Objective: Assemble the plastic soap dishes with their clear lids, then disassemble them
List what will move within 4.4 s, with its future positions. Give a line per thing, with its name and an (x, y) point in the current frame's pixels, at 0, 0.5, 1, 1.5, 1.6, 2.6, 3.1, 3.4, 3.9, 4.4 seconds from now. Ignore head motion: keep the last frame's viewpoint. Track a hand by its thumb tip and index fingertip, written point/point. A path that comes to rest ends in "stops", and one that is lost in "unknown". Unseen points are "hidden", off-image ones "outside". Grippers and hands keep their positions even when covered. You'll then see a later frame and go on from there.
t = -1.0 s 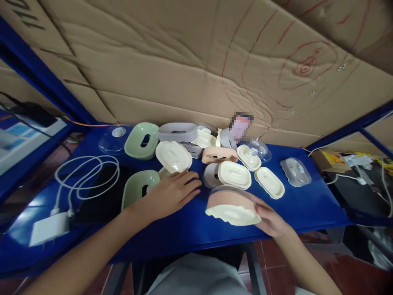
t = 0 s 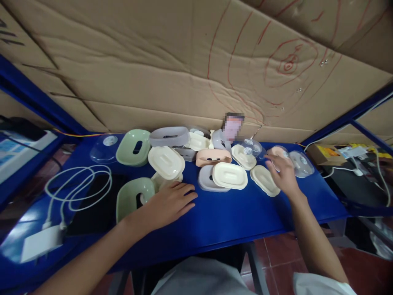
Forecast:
lavender slotted soap dish: (209, 178) (201, 186) (206, 182) (204, 194) (203, 192) (203, 186) (203, 186) (203, 184) stops
cream soap dish base tray: (230, 175) (219, 182) (202, 208) (207, 214) (205, 213) hidden hidden hidden hidden hidden
clear lid with sticker: (249, 151) (249, 151) (249, 151) (249, 151) (249, 151) (249, 151) (250, 151) (259, 142) (211, 180) (202, 175)
left hand: (193, 202)/(196, 199) (193, 200)/(201, 190) (193, 194)/(197, 190) (198, 217)/(195, 203) (197, 212)/(196, 200) (192, 206)/(193, 199) (190, 200)/(192, 196) (189, 196)/(193, 192) (186, 194)/(188, 196) (188, 191)/(198, 178)
right hand: (266, 165)/(263, 158) (215, 201)/(209, 194) (210, 223)/(202, 208) (207, 225)/(202, 198) (206, 222)/(200, 198) (253, 151)/(263, 138) (251, 155)/(258, 143) (263, 153)/(267, 142) (218, 193)/(218, 172) (214, 190)/(210, 172)

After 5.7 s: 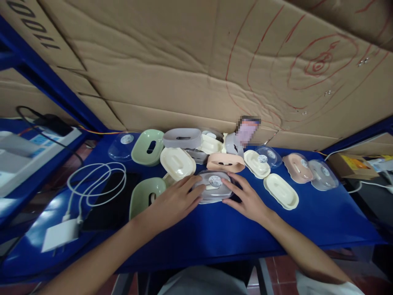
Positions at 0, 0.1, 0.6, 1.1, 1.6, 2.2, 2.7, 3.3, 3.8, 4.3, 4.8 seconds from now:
lavender slotted soap dish: (212, 188) (212, 189) (210, 189) (213, 193) (262, 200) (320, 205) stops
clear lid with sticker: (213, 184) (213, 184) (210, 185) (213, 189) (263, 194) (321, 202) stops
pink slotted soap dish: (225, 162) (225, 162) (225, 162) (225, 162) (225, 162) (225, 162) (225, 162) (217, 174) (213, 181) (213, 195) (208, 189)
cream soap dish base tray: (178, 163) (178, 163) (178, 163) (178, 163) (178, 163) (177, 162) (180, 163) (206, 193) (216, 207) (218, 216) hidden
left hand: (199, 196)/(206, 187) (199, 197)/(205, 189) (197, 202)/(201, 195) (198, 203)/(201, 197) (203, 203)/(204, 199) (187, 180)/(183, 177) (187, 181)/(187, 179) (198, 216)/(215, 210) (202, 212)/(211, 214) (202, 209)/(213, 205) (199, 204)/(212, 199)
right hand: (225, 200)/(222, 180) (224, 200)/(221, 181) (224, 201)/(218, 183) (222, 207)/(220, 178) (269, 217)/(278, 192) (306, 208)/(342, 201) (236, 173)/(236, 156) (228, 191)/(228, 172) (224, 201)/(217, 189) (213, 227)/(214, 208) (218, 207)/(209, 199)

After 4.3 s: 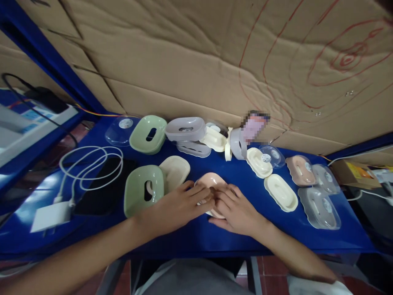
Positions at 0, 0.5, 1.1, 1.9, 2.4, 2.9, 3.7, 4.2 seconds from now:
pink slotted soap dish: (212, 191) (208, 184) (208, 184) (210, 184) (211, 183) (210, 179) (212, 183) (305, 175)
clear lid with sticker: (267, 157) (267, 157) (267, 157) (267, 164) (270, 176) (215, 178) (213, 178) (309, 171)
green slotted soap dish: (144, 189) (144, 189) (144, 189) (144, 189) (144, 189) (144, 189) (144, 189) (149, 200)
left hand: (200, 204)/(211, 201) (197, 199)/(211, 195) (194, 198)/(202, 197) (195, 197)/(205, 197) (198, 191)/(203, 182) (196, 186)/(205, 167) (196, 189)/(205, 175) (157, 178)/(181, 175)
right hand: (210, 223)/(212, 204) (216, 203)/(207, 194) (268, 158)/(278, 149) (260, 172)/(269, 155) (274, 198)/(278, 162) (214, 197)/(221, 171) (213, 198)/(215, 175) (298, 184)/(314, 171)

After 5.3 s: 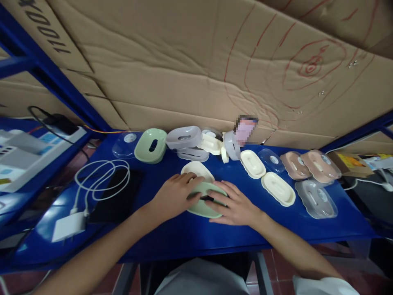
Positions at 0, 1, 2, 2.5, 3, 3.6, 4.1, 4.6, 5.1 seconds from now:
green slotted soap dish: (208, 199) (207, 180) (209, 182) (208, 182) (208, 183) (206, 189) (205, 190) (207, 185) (203, 187)
clear lid with sticker: (193, 153) (193, 153) (193, 153) (194, 154) (195, 155) (198, 158) (201, 160) (198, 163) (203, 188)
left hand: (197, 190)/(203, 179) (195, 184)/(198, 178) (181, 161)/(183, 147) (183, 158)/(187, 149) (190, 165)/(195, 148) (193, 167)/(193, 148) (194, 171)/(199, 160) (183, 161)/(184, 156) (195, 177)/(193, 173)
right hand: (211, 222)/(206, 201) (215, 197)/(205, 189) (215, 201)/(206, 191) (216, 197)/(206, 192) (215, 198)/(206, 192) (214, 204)/(206, 197) (215, 205)/(205, 198) (214, 204)/(206, 195) (231, 194)/(228, 184)

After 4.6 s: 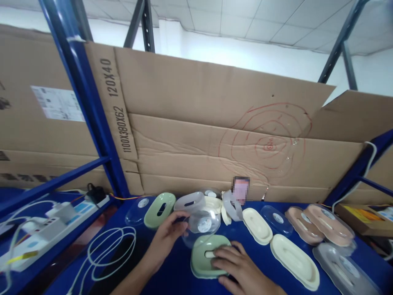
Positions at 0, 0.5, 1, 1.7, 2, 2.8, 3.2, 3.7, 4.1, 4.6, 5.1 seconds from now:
green slotted soap dish: (211, 256) (207, 259) (207, 259) (207, 259) (209, 260) (213, 261) (360, 271) (381, 275) (364, 265) stops
clear lid with sticker: (202, 225) (207, 252) (197, 279) (211, 264) (211, 256) (215, 255) (358, 264) (382, 272) (365, 263) stops
lavender slotted soap dish: (232, 206) (232, 206) (232, 206) (232, 206) (232, 206) (232, 206) (232, 206) (232, 206) (232, 206) (240, 206) (220, 243)
cream soap dish base tray: (295, 261) (295, 261) (295, 261) (295, 261) (295, 261) (295, 261) (295, 261) (295, 261) (286, 248) (269, 231) (269, 231)
left hand: (189, 223)/(190, 218) (199, 240)/(197, 237) (181, 279)/(180, 280) (190, 268)/(190, 256) (196, 287)/(192, 255) (199, 281)/(201, 252) (198, 286)/(204, 268) (199, 285)/(203, 273) (210, 259)/(215, 254) (205, 253)/(212, 243) (213, 266)/(213, 239)
right hand: (220, 282)/(210, 269) (238, 265)/(233, 251) (240, 294)/(240, 263) (224, 285)/(216, 259) (222, 271)/(217, 247) (226, 282)/(219, 252) (350, 293)/(383, 279) outside (290, 255)/(286, 240) (240, 225)/(240, 224) (238, 248)/(230, 230)

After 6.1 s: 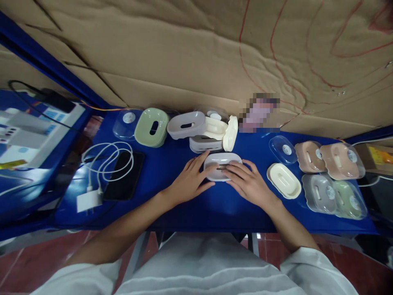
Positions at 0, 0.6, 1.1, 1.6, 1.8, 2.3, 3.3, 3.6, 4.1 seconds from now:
lavender slotted soap dish: (222, 166) (219, 167) (216, 168) (214, 168) (215, 170) (214, 171) (245, 168) (270, 149) (270, 149)
clear lid with sticker: (283, 149) (283, 149) (256, 146) (243, 159) (222, 168) (216, 168) (247, 165) (272, 146) (272, 146)
cream soap dish base tray: (284, 180) (284, 180) (284, 180) (284, 180) (284, 180) (284, 180) (284, 180) (280, 181) (215, 193)
left hand: (213, 182)/(218, 166) (207, 179)/(213, 175) (208, 181)/(209, 176) (205, 181)/(209, 159) (206, 183)/(209, 155) (206, 185)/(211, 159) (209, 186)/(218, 171) (208, 181)/(215, 173) (200, 169)/(207, 161)
right hand: (228, 181)/(221, 172) (232, 174)/(227, 165) (251, 160)/(256, 144) (249, 171)/(249, 159) (236, 183)/(232, 164) (222, 185)/(213, 173) (256, 182)/(247, 168) (278, 185)/(285, 173) (224, 178)/(218, 163)

